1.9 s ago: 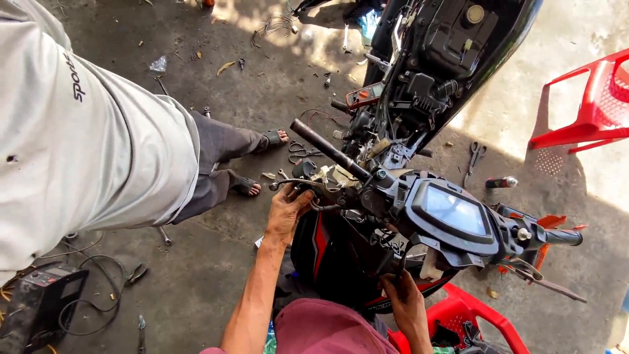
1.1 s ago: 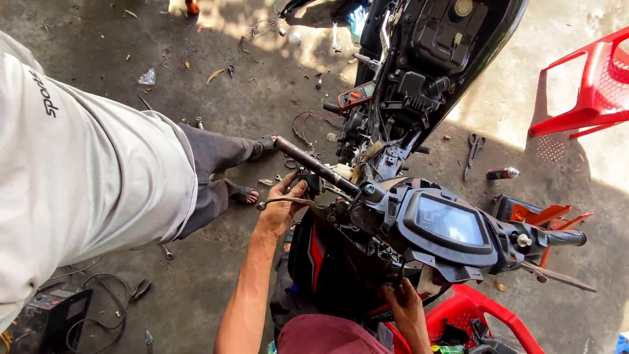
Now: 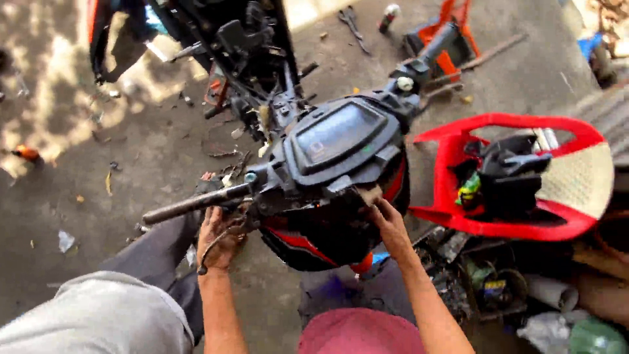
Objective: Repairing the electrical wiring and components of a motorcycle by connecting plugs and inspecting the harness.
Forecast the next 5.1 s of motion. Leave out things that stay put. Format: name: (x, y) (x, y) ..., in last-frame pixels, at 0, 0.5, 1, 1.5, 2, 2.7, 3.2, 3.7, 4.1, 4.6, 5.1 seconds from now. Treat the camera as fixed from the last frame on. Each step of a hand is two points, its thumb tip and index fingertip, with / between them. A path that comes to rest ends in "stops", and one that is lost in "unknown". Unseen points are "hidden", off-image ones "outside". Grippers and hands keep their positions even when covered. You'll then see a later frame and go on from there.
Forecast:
black handlebar switch housing: (210, 189) (231, 204) (236, 208) (232, 225) (222, 208) (241, 205) (232, 193) (232, 186) stops
left hand: (219, 207)/(219, 193) (212, 209)/(221, 206) (209, 212)/(221, 202) (209, 209)/(214, 212) (214, 199)/(216, 201) (142, 273)/(145, 277) (135, 186)/(141, 188) (209, 130)/(209, 134) (223, 140)/(226, 143) (277, 165)/(277, 169) (277, 168)/(279, 172)
right hand: (368, 206)/(364, 204) (391, 220)/(378, 213) (378, 335)/(370, 329) outside (349, 339)/(344, 339) (229, 248)/(235, 235) (228, 205)/(236, 197) (222, 211)/(241, 204) (275, 197)/(280, 213) (257, 217)/(260, 214) (270, 207)/(271, 211)

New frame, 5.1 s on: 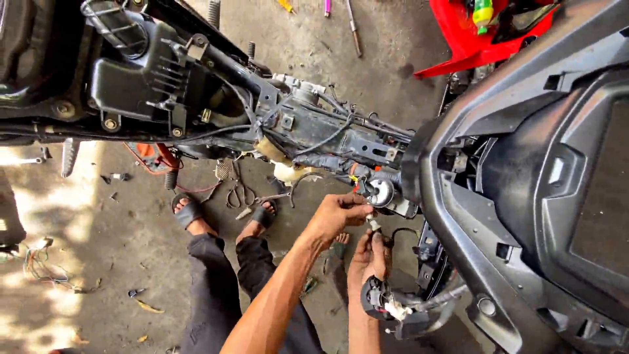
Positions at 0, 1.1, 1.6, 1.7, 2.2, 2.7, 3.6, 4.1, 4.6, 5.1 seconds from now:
black handlebar switch housing: (385, 302) (385, 302) (385, 302) (385, 302) (385, 302) (385, 302) (385, 302) (385, 302) (391, 295) (389, 331)
white wire connector plug: (374, 223) (377, 221) (377, 220) (377, 220) (378, 220) (378, 219) (372, 210) (371, 206) stops
left hand: (372, 208)/(370, 207) (372, 210)/(368, 206) (372, 211)/(369, 206) (373, 211)/(370, 207) (374, 210)/(370, 205) (373, 210)/(369, 205) (374, 206)/(365, 209) (362, 207)/(359, 199) (387, 311)/(379, 265) (373, 343)/(372, 305)
right hand: (378, 238)/(381, 239) (384, 232)/(387, 227) (383, 231)/(383, 229) (383, 232)/(384, 229) (382, 228)/(387, 229) (380, 225)/(384, 226) (375, 223)/(372, 218) (372, 228)/(366, 217) (379, 353)/(358, 330) (390, 332)/(359, 306)

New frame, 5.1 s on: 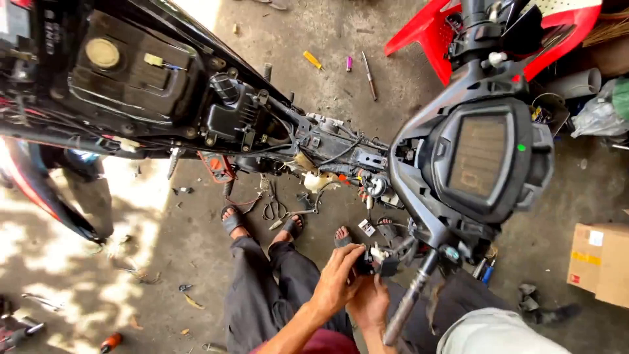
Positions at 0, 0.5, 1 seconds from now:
left hand: (364, 276)/(362, 248) (368, 279)/(363, 245) (277, 265)/(270, 248)
right hand: (377, 275)/(358, 260) (396, 272)/(386, 257) (397, 269)/(397, 261)

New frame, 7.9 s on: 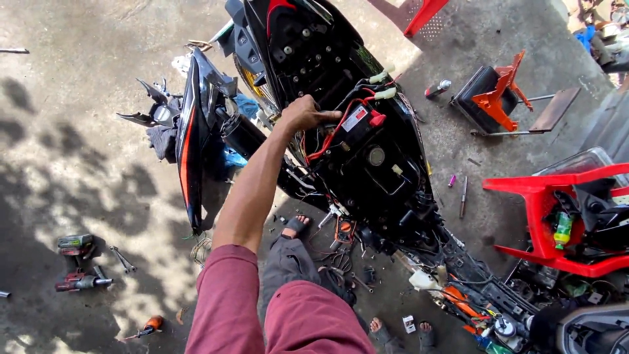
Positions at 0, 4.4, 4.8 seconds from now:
left hand: (340, 118)/(320, 124) (357, 197)/(352, 178) (322, 174)/(307, 168)

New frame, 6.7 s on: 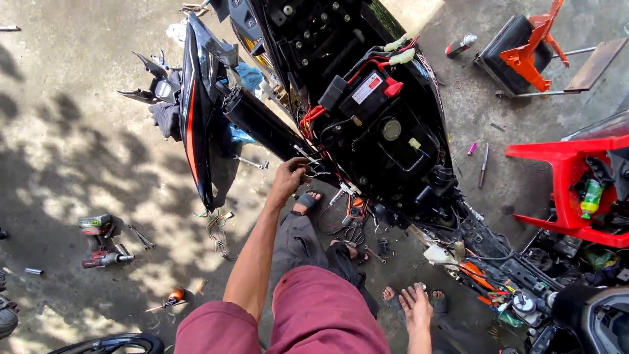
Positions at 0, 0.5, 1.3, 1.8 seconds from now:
thin harness wires with connectors: (311, 168) (317, 172) (312, 187) (312, 187)
left hand: (302, 168)/(311, 163) (324, 181)/(323, 187) (314, 192)/(311, 195) (318, 199)/(316, 195)
right hand: (421, 284)/(415, 284) (416, 297)/(411, 297) (410, 294)/(405, 294) (348, 227)/(350, 222)

